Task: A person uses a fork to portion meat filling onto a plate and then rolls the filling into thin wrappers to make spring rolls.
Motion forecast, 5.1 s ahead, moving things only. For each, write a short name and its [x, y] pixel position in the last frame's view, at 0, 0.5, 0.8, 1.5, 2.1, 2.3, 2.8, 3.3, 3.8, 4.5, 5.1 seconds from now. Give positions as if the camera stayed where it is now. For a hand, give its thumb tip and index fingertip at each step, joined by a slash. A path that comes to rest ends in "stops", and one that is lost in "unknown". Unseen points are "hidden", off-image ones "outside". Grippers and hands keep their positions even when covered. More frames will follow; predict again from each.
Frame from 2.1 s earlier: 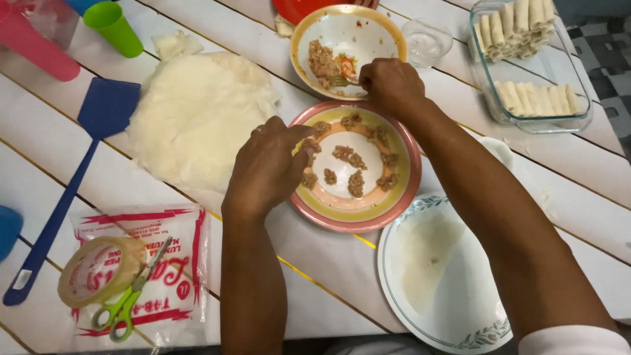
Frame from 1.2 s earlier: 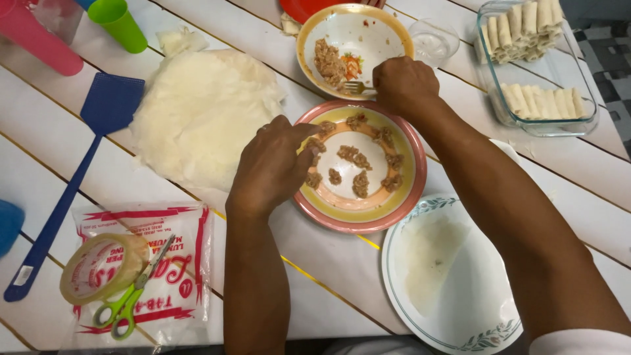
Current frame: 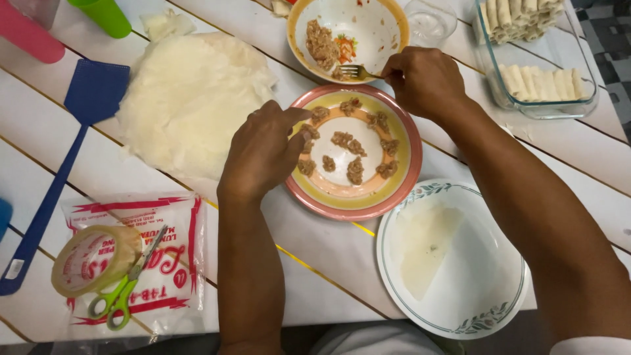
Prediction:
metal fork: [365, 73] [374, 113] [376, 119] [383, 124] [382, 119] [383, 123] [375, 124] [401, 113] [362, 55] [348, 56] [355, 73]
left hand: [304, 135]/[308, 117] [298, 139]/[308, 117] [295, 140]/[306, 118] [332, 146]/[351, 115] [331, 150]/[347, 116] [328, 138]/[341, 104] [319, 131]/[327, 97] [310, 127]/[314, 90] [301, 126]/[306, 85] [304, 123]/[304, 89] [303, 123]/[305, 91]
right hand: [392, 74]/[384, 78] [402, 120]/[396, 121] [396, 124]/[394, 127] [404, 133]/[399, 133] [407, 131]/[401, 132] [413, 134]/[405, 134] [397, 128]/[392, 134] [417, 123]/[412, 124] [396, 70]/[383, 60] [368, 62]/[368, 66] [379, 74]/[369, 80]

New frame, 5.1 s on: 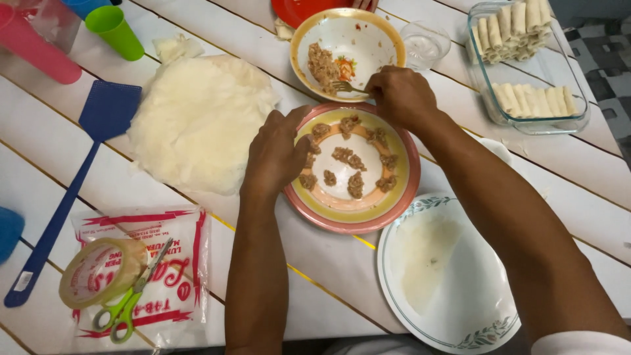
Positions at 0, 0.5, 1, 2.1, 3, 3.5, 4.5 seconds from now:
metal fork: [355, 90] [361, 88] [370, 186] [364, 212] [367, 216] [351, 211] [352, 207]
left hand: [306, 137]/[307, 107] [305, 136]/[305, 104] [319, 139]/[326, 109] [307, 214]/[324, 209] [304, 213]/[320, 205] [297, 209]/[308, 195] [292, 211]/[311, 200]
right hand: [378, 90]/[368, 96] [380, 94]/[377, 94] [401, 193]/[388, 190] [394, 225]/[383, 225] [401, 227]/[390, 227] [380, 220]/[371, 221] [381, 217]/[374, 219]

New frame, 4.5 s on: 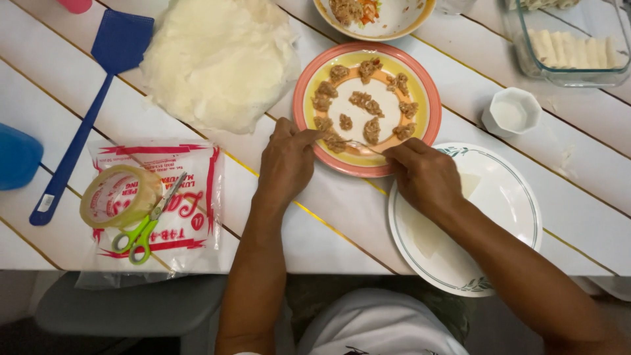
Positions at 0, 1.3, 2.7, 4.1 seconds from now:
metal fork: [367, 148] [376, 157] [384, 155] [427, 144]
left hand: [305, 149]/[325, 139] [329, 154]/[346, 156] [318, 156]/[333, 153] [301, 145]/[320, 131]
right hand: [396, 158]/[388, 160] [402, 165]/[394, 166] [416, 163]/[405, 163] [452, 159]/[445, 151]

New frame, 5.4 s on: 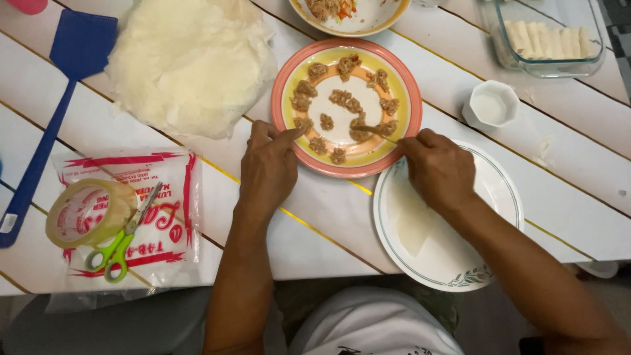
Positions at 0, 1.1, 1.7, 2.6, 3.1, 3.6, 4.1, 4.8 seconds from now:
metal fork: [383, 136] [385, 131] [379, 138] [383, 138] [376, 141] [387, 137] [387, 125] [393, 121]
right hand: [410, 146]/[403, 155] [414, 146]/[406, 148] [407, 146]/[401, 149] [414, 151]/[407, 152] [403, 152]/[396, 157] [419, 148]/[410, 151] [419, 138]/[411, 140] [422, 133]/[416, 135]

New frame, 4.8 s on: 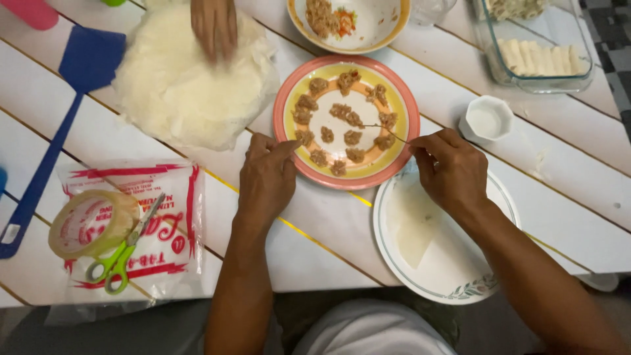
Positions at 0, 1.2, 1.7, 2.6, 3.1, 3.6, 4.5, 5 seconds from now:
metal fork: [392, 134] [346, 20] [337, 27] [348, 13] [341, 24] [341, 31] [358, 2] [370, 55]
right hand: [420, 146]/[415, 148] [376, 32]/[373, 28] [370, 30]/[361, 33] [376, 31]/[370, 24] [363, 35]/[359, 32] [370, 34]/[361, 43] [374, 13]/[370, 15] [388, 65]/[388, 66]

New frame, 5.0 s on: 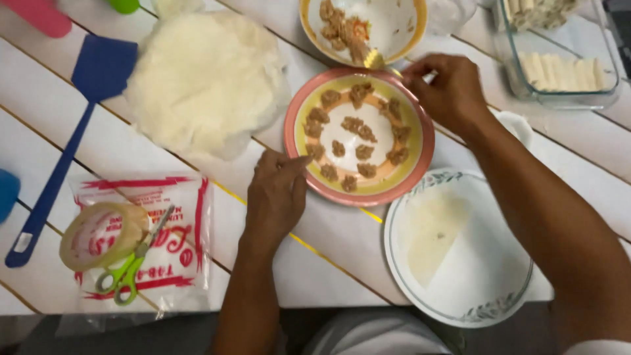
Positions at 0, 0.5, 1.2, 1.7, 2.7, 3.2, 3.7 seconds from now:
metal fork: [386, 67] [413, 178] [430, 194] [433, 193] [450, 191] [450, 184] [435, 185]
left hand: [297, 176]/[309, 158] [333, 178]/[352, 169] [375, 192]/[390, 189] [372, 191]/[388, 189] [320, 172]/[341, 160] [300, 158]/[312, 144] [287, 155]/[289, 136]
right hand: [405, 78]/[404, 79] [449, 185]/[439, 185] [459, 205]/[453, 203] [461, 204]/[453, 203] [482, 204]/[473, 202] [469, 212]/[465, 199] [457, 209]/[453, 199]

